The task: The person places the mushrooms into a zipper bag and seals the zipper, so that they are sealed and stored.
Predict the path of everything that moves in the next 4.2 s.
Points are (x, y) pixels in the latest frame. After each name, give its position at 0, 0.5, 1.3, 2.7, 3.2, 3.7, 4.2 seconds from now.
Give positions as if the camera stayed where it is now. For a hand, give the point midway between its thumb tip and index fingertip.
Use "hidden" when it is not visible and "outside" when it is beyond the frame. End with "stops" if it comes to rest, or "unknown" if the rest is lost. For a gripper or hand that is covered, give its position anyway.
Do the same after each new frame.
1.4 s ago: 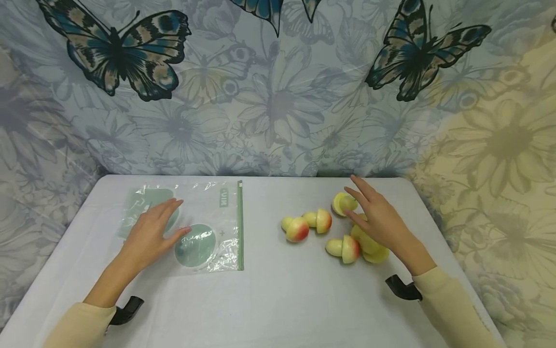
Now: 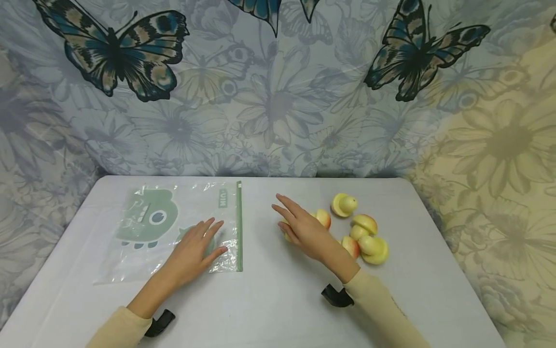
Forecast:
left hand: (232, 236) (243, 239) (249, 247) (252, 247) (248, 246) (241, 244) (235, 241)
right hand: (283, 217) (260, 218) (247, 211) stops

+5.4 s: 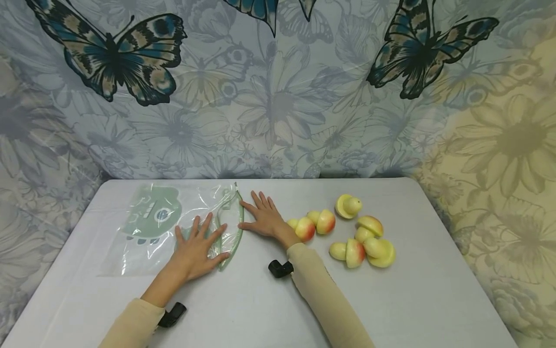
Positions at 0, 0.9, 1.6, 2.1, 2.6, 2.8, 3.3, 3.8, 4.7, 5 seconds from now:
left hand: (233, 240) (215, 235) stops

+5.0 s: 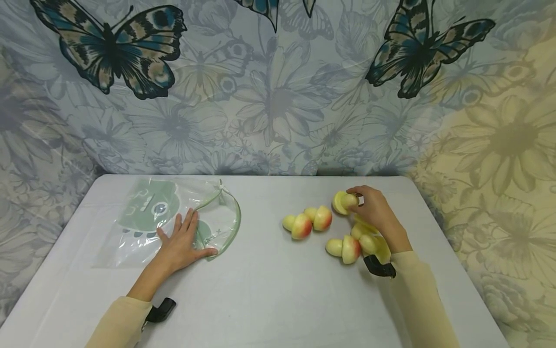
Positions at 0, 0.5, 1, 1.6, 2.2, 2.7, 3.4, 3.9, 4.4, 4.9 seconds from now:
yellow toy mushroom with reddish cap: (344, 202) (347, 197) (341, 192) (318, 184) (286, 188) (265, 195) (237, 204) (231, 206) (230, 205) (228, 202)
right hand: (356, 201) (358, 197) (352, 191) (330, 185) (298, 189) (276, 196) (249, 205) (242, 205) stops

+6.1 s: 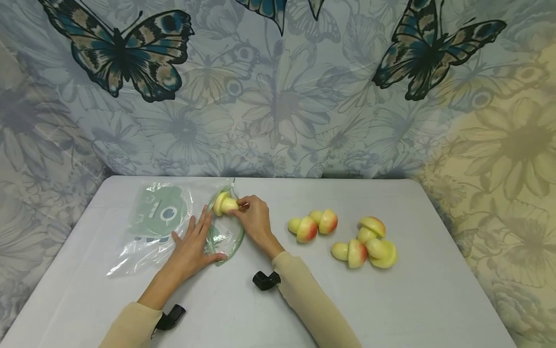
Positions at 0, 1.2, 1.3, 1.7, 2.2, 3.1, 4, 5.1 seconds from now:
right hand: (240, 208) (237, 209) (235, 210) (239, 206) (275, 198) (326, 210) (369, 234) (392, 247)

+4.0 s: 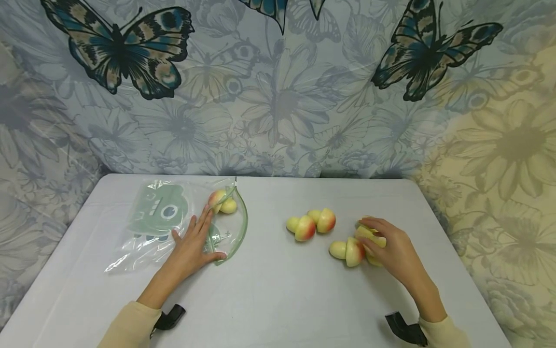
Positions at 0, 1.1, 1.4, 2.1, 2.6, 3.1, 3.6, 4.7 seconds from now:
yellow toy mushroom with reddish cap: (377, 248) (382, 248) (383, 245) (377, 234) (365, 228) (352, 224) (337, 221) (286, 208)
right hand: (367, 233) (389, 246) (394, 241) (392, 232) (380, 225) (365, 224) (351, 220) (301, 209)

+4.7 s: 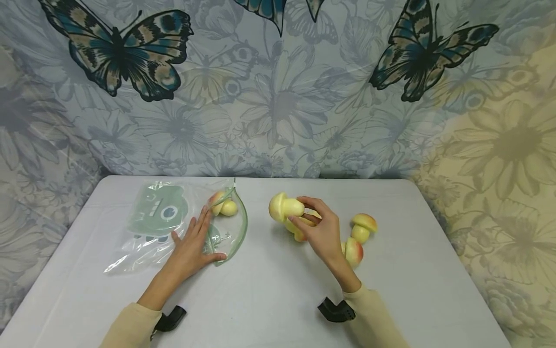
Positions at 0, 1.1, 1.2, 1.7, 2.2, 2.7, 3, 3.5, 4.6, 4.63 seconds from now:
yellow toy mushroom with reddish cap: (285, 208) (253, 214) (250, 214) (244, 210) (238, 209) (229, 211) (228, 210) (226, 210) (221, 208) (221, 208)
right hand: (300, 209) (267, 214) (263, 213) (258, 212) (250, 210) (244, 210) (247, 209) (244, 212) (239, 212) (239, 212)

